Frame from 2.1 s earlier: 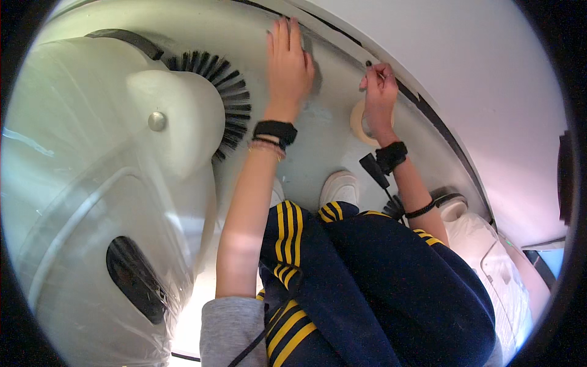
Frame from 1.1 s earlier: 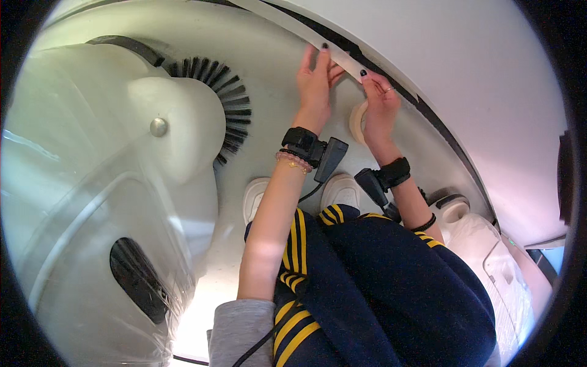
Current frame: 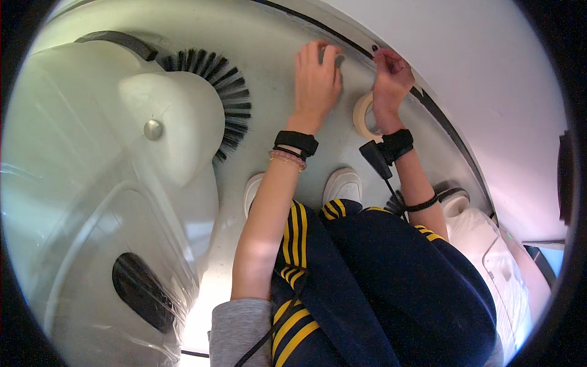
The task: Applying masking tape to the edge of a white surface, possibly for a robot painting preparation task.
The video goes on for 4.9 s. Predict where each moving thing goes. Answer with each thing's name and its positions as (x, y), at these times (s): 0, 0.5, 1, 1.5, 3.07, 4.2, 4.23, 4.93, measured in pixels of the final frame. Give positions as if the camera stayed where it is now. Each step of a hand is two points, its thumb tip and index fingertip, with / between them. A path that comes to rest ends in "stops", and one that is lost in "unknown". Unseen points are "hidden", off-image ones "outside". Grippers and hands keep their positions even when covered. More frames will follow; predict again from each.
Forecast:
strip of beige masking tape: (323, 17) (327, 16) (327, 16) (330, 17) (311, 14) (288, 4) (296, 6) (280, 6)
left hand: (335, 64)/(339, 48) (327, 71)/(330, 53) (322, 72)/(326, 53) (350, 65)/(356, 47) outside (339, 30)/(315, 8) (350, 37)/(328, 14) (371, 41)/(366, 43)
right hand: (378, 49)/(382, 49) (378, 47)/(380, 49) (376, 48)/(380, 50) (379, 47)/(382, 49) (382, 79)/(385, 88) (366, 80)/(367, 86) (365, 85)/(367, 88) (365, 85)/(370, 90)

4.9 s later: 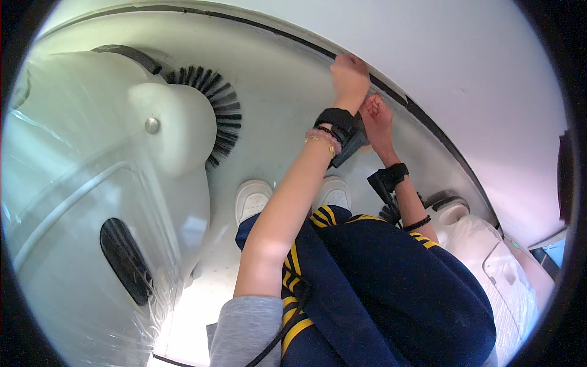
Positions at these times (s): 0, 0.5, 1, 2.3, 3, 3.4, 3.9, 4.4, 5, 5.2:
strip of beige masking tape: (289, 28) (299, 30) (299, 30) (272, 14) (270, 17) (261, 15) (242, 7) (234, 8) hidden hidden
left hand: (369, 60)/(365, 62) (363, 54)/(361, 61) (361, 58)/(362, 66) (238, 209)/(243, 221) (249, 205)/(254, 214) (251, 205)/(256, 213) (252, 209)/(254, 215) (253, 212)/(256, 214) (250, 217)/(251, 215) (258, 215)/(260, 215)
right hand: (366, 102)/(370, 106) (365, 103)/(371, 108) (365, 105)/(372, 110) (346, 42)/(350, 42) (337, 74)/(329, 47) (310, 64)/(301, 36) (248, 30)/(231, 10) (207, 18)/(198, 7) (182, 22)/(174, 13) (185, 16)/(187, 5)

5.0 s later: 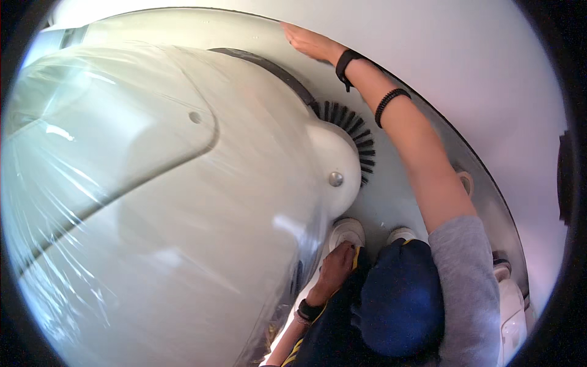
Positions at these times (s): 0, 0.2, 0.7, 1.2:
right hand: (315, 25)/(305, 12) (313, 17)/(315, 5) (350, 46)/(346, 31) (440, 114)/(438, 98)

